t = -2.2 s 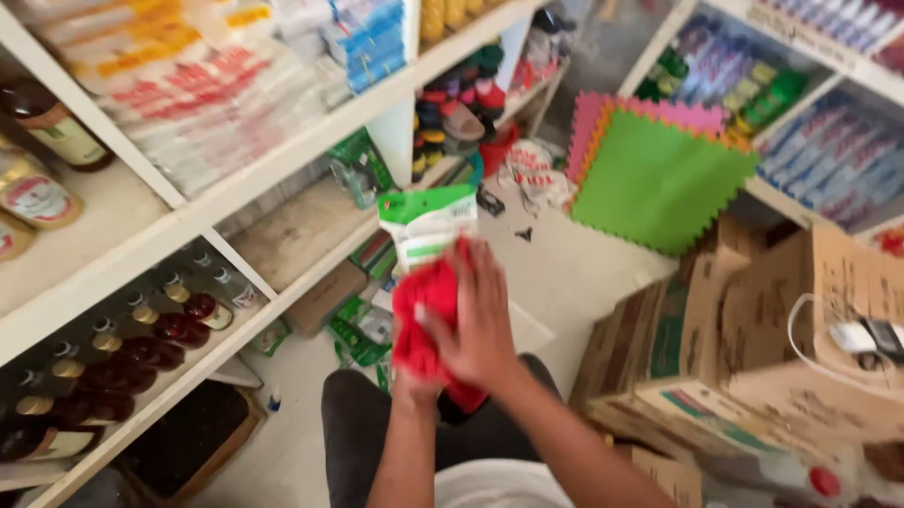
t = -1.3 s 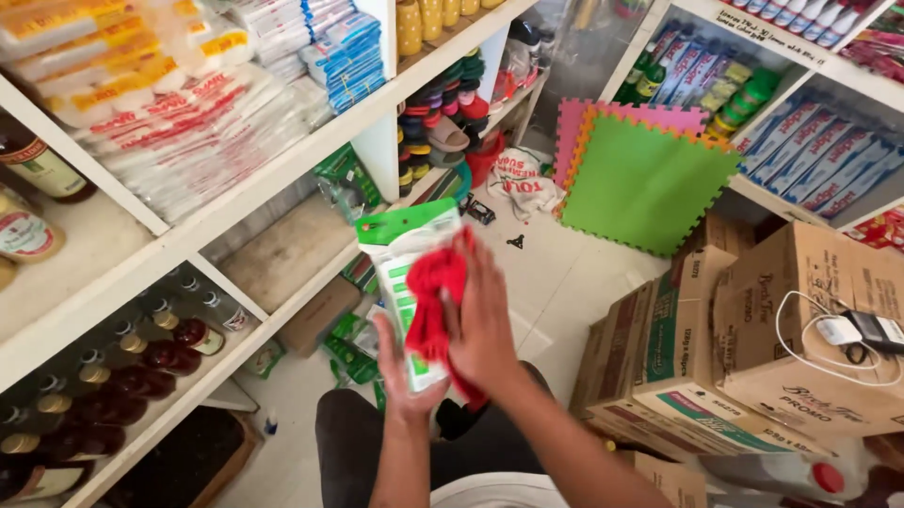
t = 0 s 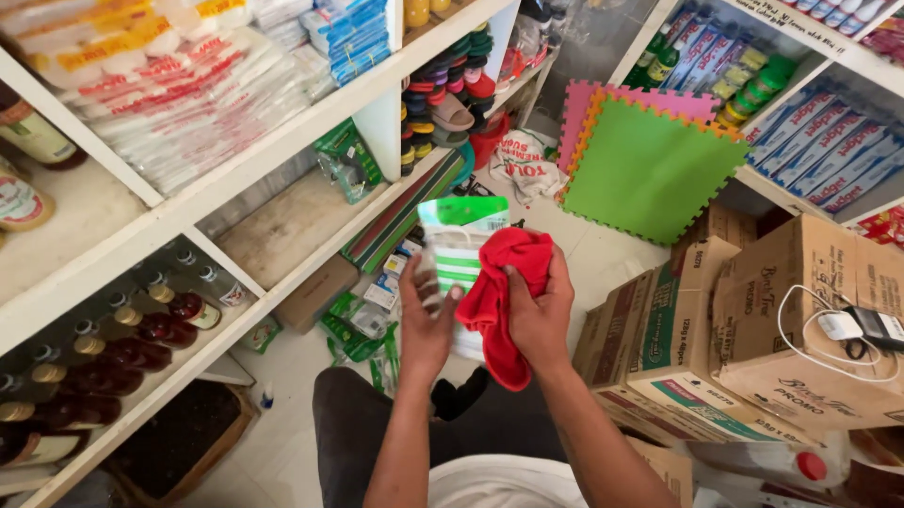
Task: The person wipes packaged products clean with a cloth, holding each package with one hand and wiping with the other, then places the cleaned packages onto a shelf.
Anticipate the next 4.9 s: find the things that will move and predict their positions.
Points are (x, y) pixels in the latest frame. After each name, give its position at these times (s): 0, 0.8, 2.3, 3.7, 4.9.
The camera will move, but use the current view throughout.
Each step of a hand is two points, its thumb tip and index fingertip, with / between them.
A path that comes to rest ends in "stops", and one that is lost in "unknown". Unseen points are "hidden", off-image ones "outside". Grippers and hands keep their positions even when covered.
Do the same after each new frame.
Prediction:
green and clear extension cord package: (463, 275) (415, 280) (432, 290) (451, 281) (412, 282)
red cloth: (503, 299) (416, 344) (464, 308) (452, 297) (411, 371)
left hand: (459, 289)/(419, 258) (410, 302)/(433, 278) (393, 302)/(435, 276) (435, 296)/(457, 274) (390, 317)/(405, 287)
right hand: (504, 268)/(523, 234) (426, 353)/(432, 299) (461, 297)/(490, 245) (462, 272)/(477, 225) (420, 387)/(432, 334)

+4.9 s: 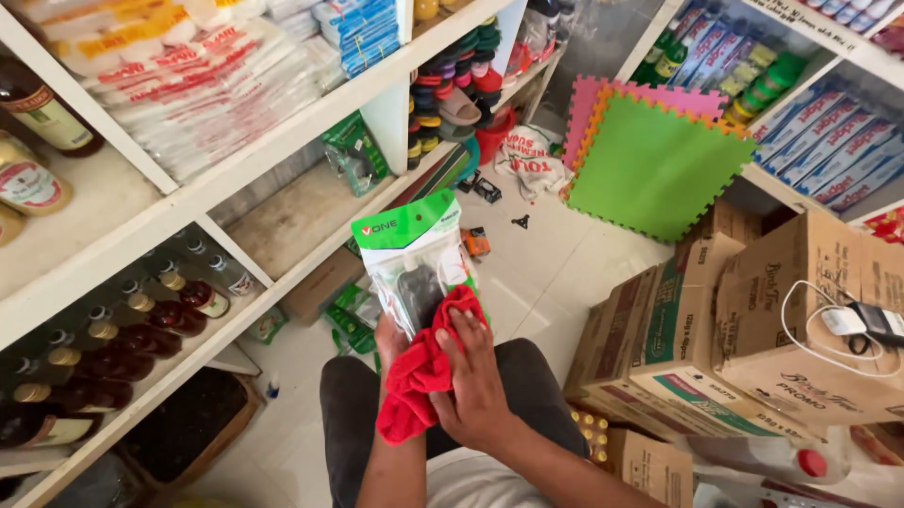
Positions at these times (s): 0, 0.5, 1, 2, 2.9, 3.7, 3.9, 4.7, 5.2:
red cloth: (421, 367) (418, 376) (417, 376) (440, 364) (439, 363) (439, 362) (439, 363) (439, 360) (440, 353)
left hand: (399, 314)/(414, 285) (393, 347)/(414, 322) (390, 313)/(427, 286) (383, 309)/(416, 285) (380, 309)/(414, 284) (388, 322)/(409, 294) (388, 316)/(410, 293) (379, 313)/(413, 290) (386, 303)/(410, 284)
right hand: (429, 383)/(442, 331) (423, 396)/(426, 348) (423, 398)/(413, 359) (460, 373)/(460, 330) (462, 371)/(459, 331) (460, 372)/(455, 335) (458, 372)/(455, 334) (458, 368)/(456, 323) (461, 363)/(462, 314)

